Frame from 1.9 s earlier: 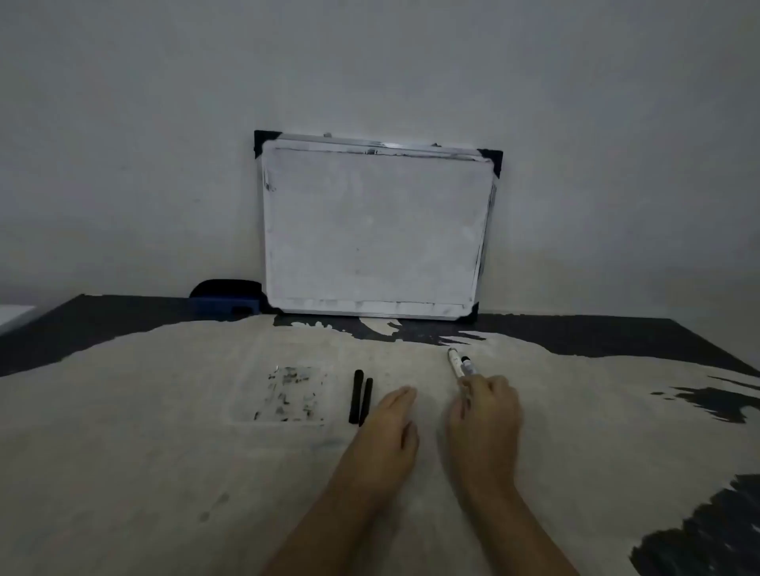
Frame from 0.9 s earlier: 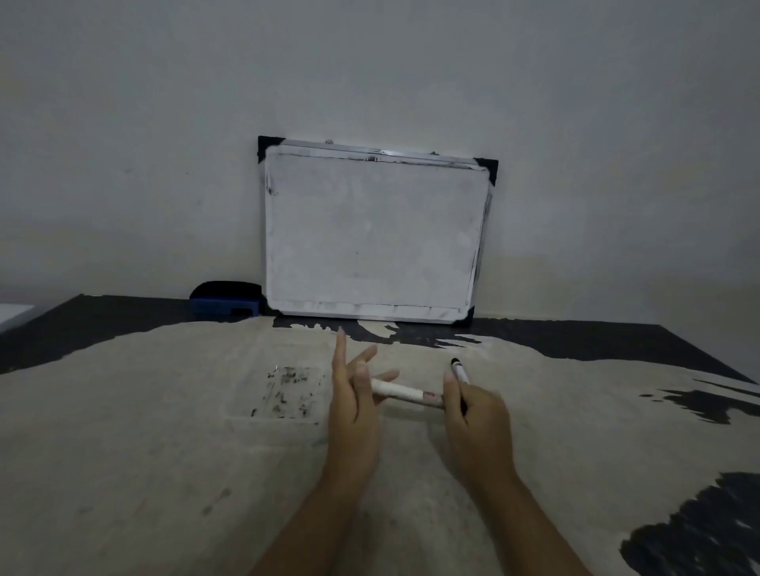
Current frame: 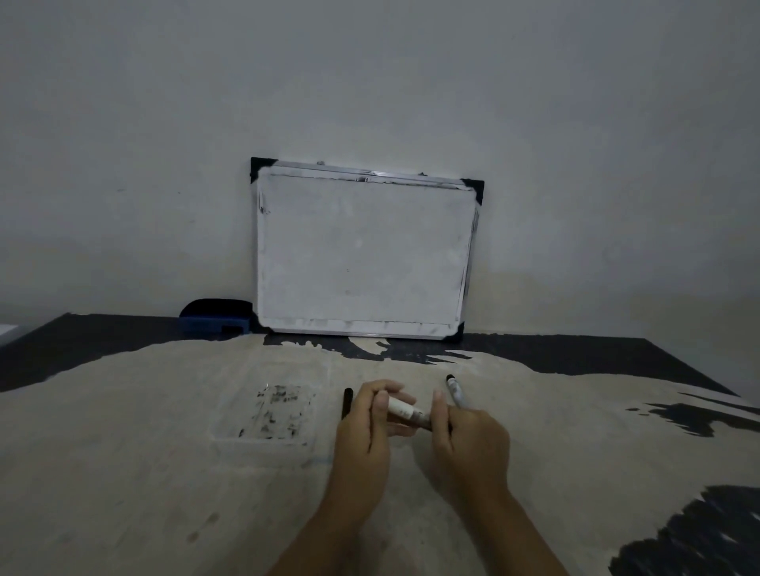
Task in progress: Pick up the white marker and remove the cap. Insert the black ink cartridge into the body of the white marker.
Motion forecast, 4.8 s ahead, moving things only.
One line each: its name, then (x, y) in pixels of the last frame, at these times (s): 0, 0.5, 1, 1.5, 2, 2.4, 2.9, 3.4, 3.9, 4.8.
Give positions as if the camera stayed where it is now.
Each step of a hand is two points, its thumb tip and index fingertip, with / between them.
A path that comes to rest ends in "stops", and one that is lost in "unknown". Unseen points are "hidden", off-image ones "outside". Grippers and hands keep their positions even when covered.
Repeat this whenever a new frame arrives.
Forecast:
white marker: (424, 419) (438, 399) (439, 386) (462, 390) (440, 378) (438, 384) (435, 389) (440, 392) (443, 385) (450, 380)
ink-stained white end cap: (379, 397) (384, 395) (408, 438) (410, 445) (447, 485) stops
left hand: (384, 392)/(409, 394) (377, 390)/(395, 389) (407, 428)/(418, 407) (401, 423)/(394, 389) (410, 428)/(394, 386) (406, 425)/(394, 389) (395, 421)/(384, 390) (381, 410)/(386, 390) (382, 411)/(384, 389) (395, 414)/(391, 390)
right hand: (434, 393)/(433, 438) (451, 384)/(445, 413) (447, 389)/(439, 395) (459, 396)/(449, 386) (437, 377)/(428, 382) (443, 383)/(428, 384) (439, 389)/(422, 390) (435, 397)/(427, 390) (437, 406)/(426, 396) (446, 387)/(437, 382)

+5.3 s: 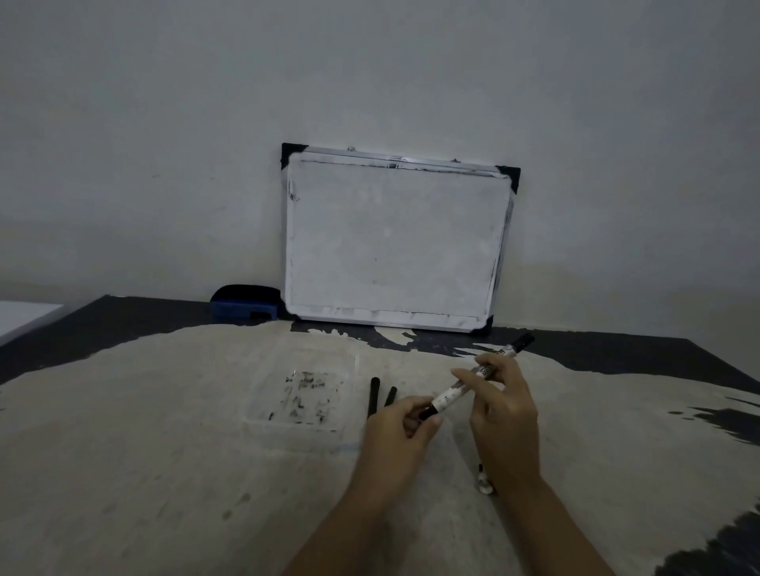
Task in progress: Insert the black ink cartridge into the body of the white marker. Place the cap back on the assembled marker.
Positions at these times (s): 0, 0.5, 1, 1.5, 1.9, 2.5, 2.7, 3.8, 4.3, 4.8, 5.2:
white marker: (480, 373) (512, 376) (488, 373) (456, 356) (410, 351) (311, 322) (319, 321) (380, 324) (386, 328) (417, 357) (408, 357)
ink-stained white end cap: (484, 480) (484, 480) (484, 480) (484, 480) (484, 480) (484, 480) (484, 480) (484, 480) (484, 480) (484, 480) (464, 415)
thick black ink cartridge: (373, 398) (373, 398) (373, 398) (373, 398) (373, 398) (368, 405) (378, 387) (450, 273) hidden hidden hidden
thick black ink cartridge: (426, 413) (436, 395) (314, 363) (308, 381) (302, 402) stops
left hand: (439, 411)/(437, 388) (425, 395)/(428, 381) (310, 359)/(307, 366) (408, 339)/(391, 316) (402, 337)/(402, 329) (295, 304)/(290, 294) (308, 302)/(302, 292) (408, 312)/(408, 284) (415, 317)/(418, 296) (444, 353)/(447, 338) (434, 354)/(437, 331)
right hand: (480, 390)/(458, 370) (494, 386)/(497, 359) (475, 379)/(475, 349) (451, 357)/(450, 329) (407, 364)/(419, 330) (365, 388)/(376, 403) (378, 381)/(385, 404) (437, 270)/(443, 245) (417, 297)/(397, 272) (468, 445)/(482, 433) (462, 432)/(462, 414)

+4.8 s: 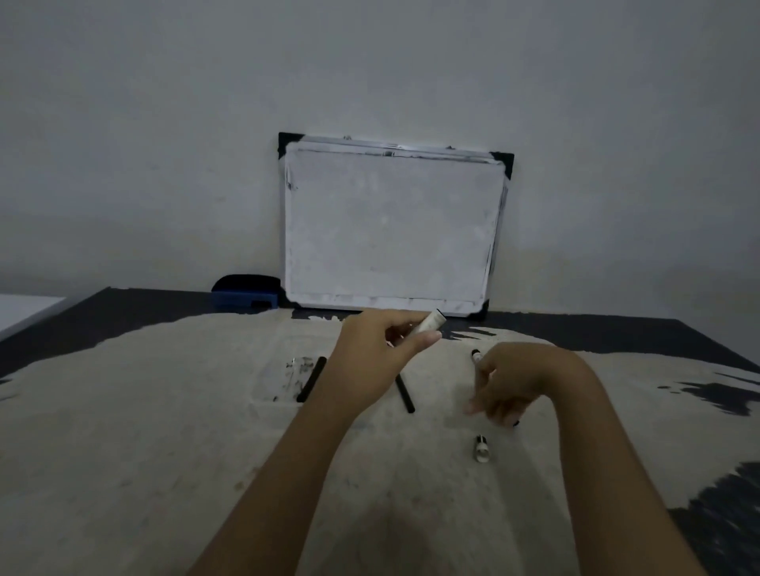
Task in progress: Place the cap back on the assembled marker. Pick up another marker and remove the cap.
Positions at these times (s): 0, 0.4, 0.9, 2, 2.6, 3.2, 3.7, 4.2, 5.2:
white marker: (416, 334) (414, 322) (395, 303) (413, 268) (414, 282) (448, 306) (514, 371) (506, 380) (506, 380)
gray marker with black cap: (477, 357) (477, 357) (477, 357) (477, 357) (477, 357) (477, 357) (477, 357) (492, 381) (451, 304)
ink-stained white end cap: (481, 449) (461, 389) (434, 308) (425, 272) (429, 288) (413, 283) (486, 350) (482, 349) hidden
small black end cap: (475, 353) (475, 353) (475, 353) (475, 353) (475, 353) (475, 353) (475, 353) (474, 350) (498, 277)
left hand: (441, 329)/(443, 316) (431, 330)/(434, 309) (418, 319)/(422, 293) (422, 291)/(419, 268) (426, 298)/(418, 284) (419, 319)/(404, 295) (420, 381)/(405, 351) (418, 385)/(401, 355) (418, 339)/(425, 330)
right hand: (465, 417)/(478, 406) (459, 406)/(459, 390) (440, 302)/(426, 301) (438, 275)/(415, 267) (438, 284)/(425, 278) (433, 356)/(434, 366) (514, 382)/(527, 382) (484, 358)/(503, 377) (432, 299)/(432, 308)

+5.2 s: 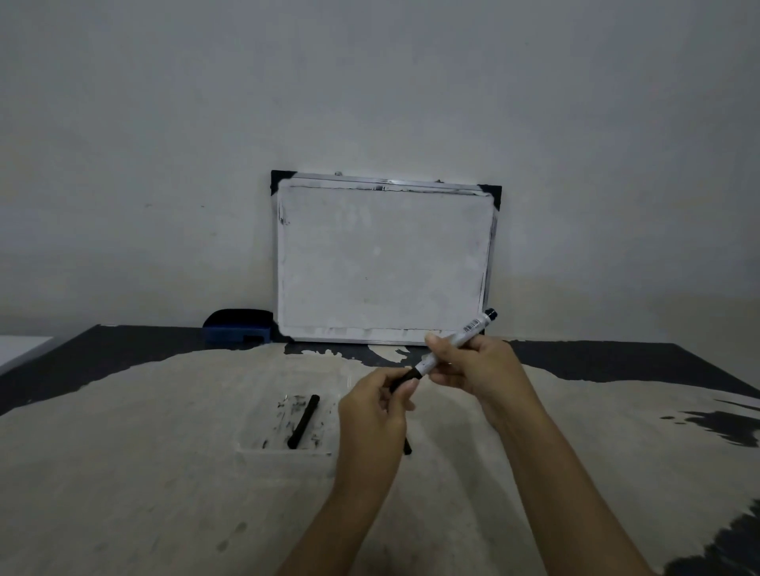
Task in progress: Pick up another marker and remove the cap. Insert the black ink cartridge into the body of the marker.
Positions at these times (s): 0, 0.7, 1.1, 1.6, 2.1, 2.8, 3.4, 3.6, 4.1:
gray marker with black cap: (442, 350) (421, 400) (413, 422) (389, 381) (428, 368) (472, 375) (458, 328) (454, 332) (443, 353)
small black end cap: (490, 314) (399, 330) (378, 349) (360, 346) (378, 338) (408, 414) (430, 467) stops
left hand: (413, 378)/(419, 368) (394, 346)/(416, 342) (369, 335)/(408, 335) (357, 337)/(377, 334) (374, 338)/(380, 327) (444, 448)/(441, 436) (389, 380)/(423, 386) (390, 375)/(421, 381) (397, 382)/(421, 387)
right hand: (425, 336)/(426, 345) (402, 369)/(406, 408) (396, 387)/(410, 425) (385, 374)/(383, 395) (426, 364)/(416, 379) (463, 380)/(446, 366) (452, 343)/(439, 341) (449, 341)/(436, 344) (443, 361)/(428, 361)

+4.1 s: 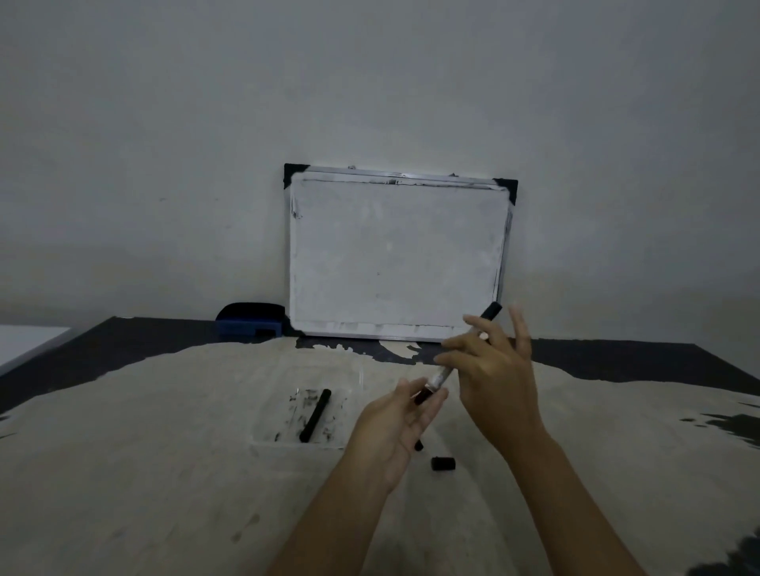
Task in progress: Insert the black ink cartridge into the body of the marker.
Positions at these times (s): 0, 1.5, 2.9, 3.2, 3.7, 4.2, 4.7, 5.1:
gray marker with black cap: (463, 348) (438, 351) (382, 349) (400, 354) (398, 356) (398, 354) (389, 358) (393, 358)
small black end cap: (443, 463) (443, 463) (443, 463) (443, 463) (443, 463) (443, 463) (440, 465) (457, 337)
thin black ink cartridge: (418, 444) (418, 444) (450, 330) (475, 307) (472, 310) hidden hidden hidden
thin black ink cartridge: (423, 395) (337, 433) stops
left hand: (410, 378)/(435, 384) (396, 340)/(390, 322) (386, 358)/(383, 335) (399, 366)/(401, 344) (396, 369)/(398, 347) stops
right hand: (457, 357)/(442, 357) (425, 340)/(426, 329) (449, 322)/(447, 333) (472, 306)/(464, 300) (467, 310)/(469, 311) (446, 327)/(439, 320) (441, 471)/(438, 445) (456, 335)/(453, 332)

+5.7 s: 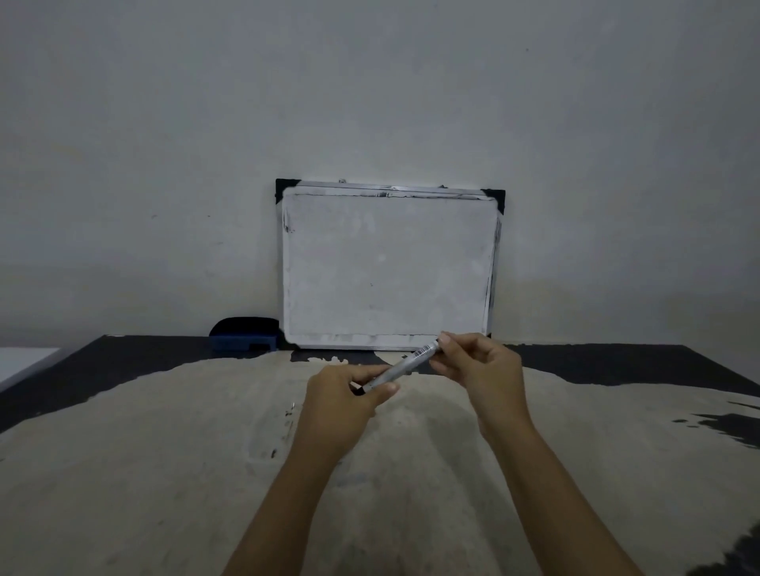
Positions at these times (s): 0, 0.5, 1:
gray marker with black cap: (397, 369) (403, 359) (496, 414)
small black end cap: (443, 342) (427, 325) (488, 368)
left hand: (396, 380)/(394, 360) (408, 368)/(406, 349) (441, 406)/(423, 370)
right hand: (442, 340)/(438, 336) (402, 356)/(423, 316) (488, 400)/(490, 406)

